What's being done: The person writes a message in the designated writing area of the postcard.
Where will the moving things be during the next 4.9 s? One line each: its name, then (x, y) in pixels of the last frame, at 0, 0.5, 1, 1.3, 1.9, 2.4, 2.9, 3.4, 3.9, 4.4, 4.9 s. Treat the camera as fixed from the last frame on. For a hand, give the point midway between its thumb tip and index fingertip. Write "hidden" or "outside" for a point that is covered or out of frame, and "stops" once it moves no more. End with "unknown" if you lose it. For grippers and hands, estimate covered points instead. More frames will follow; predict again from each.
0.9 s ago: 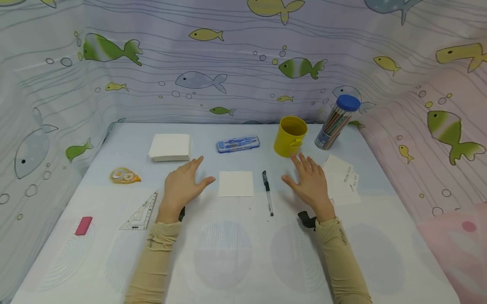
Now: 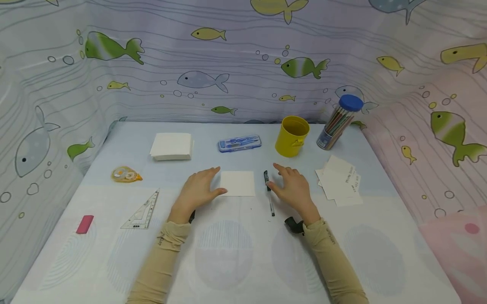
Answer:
clear pen with black grip: (269, 194) (269, 194) (270, 194) (270, 194) (271, 193) (271, 186) (270, 182) (266, 179) (255, 185) (250, 188) (248, 189)
black pen cap: (266, 176) (266, 176) (266, 176) (265, 176) (262, 176) (260, 176) (260, 172) (254, 171) (240, 178) (235, 184) (233, 186)
left hand: (218, 179) (219, 183) (220, 185) (218, 186) (217, 187) (216, 188) (217, 186) (216, 182) (224, 179) (229, 184) (230, 187)
right hand: (266, 174) (262, 178) (262, 179) (261, 181) (262, 181) (265, 178) (264, 175) (257, 175) (246, 185) (242, 189) (240, 189)

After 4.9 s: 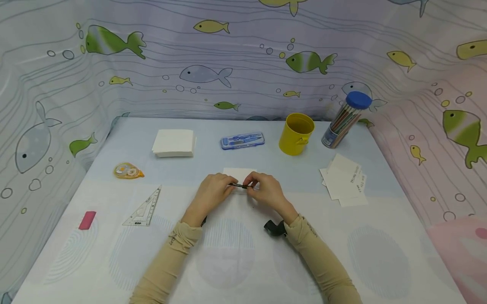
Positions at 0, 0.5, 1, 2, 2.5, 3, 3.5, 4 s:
clear pen with black grip: (250, 187) (248, 188) (249, 183) (249, 185) (248, 183) (264, 174) (280, 166) (272, 170)
black pen cap: (234, 185) (233, 183) (233, 181) (233, 184) (232, 181) (213, 169) (194, 157) (200, 162)

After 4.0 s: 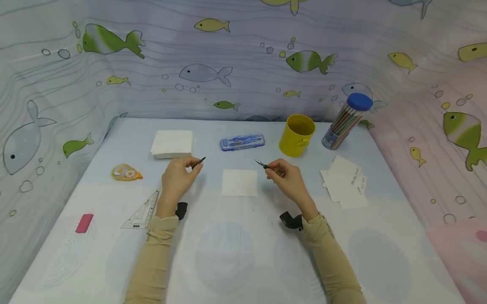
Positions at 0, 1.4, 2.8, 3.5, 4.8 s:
clear pen with black grip: (272, 171) (265, 183) (263, 187) (251, 189) (260, 171)
black pen cap: (199, 162) (194, 172) (189, 176) stops
left hand: (195, 164) (189, 175) (222, 181) (225, 184) (227, 187)
right hand: (263, 170) (252, 174) (251, 176) (249, 178) (239, 167)

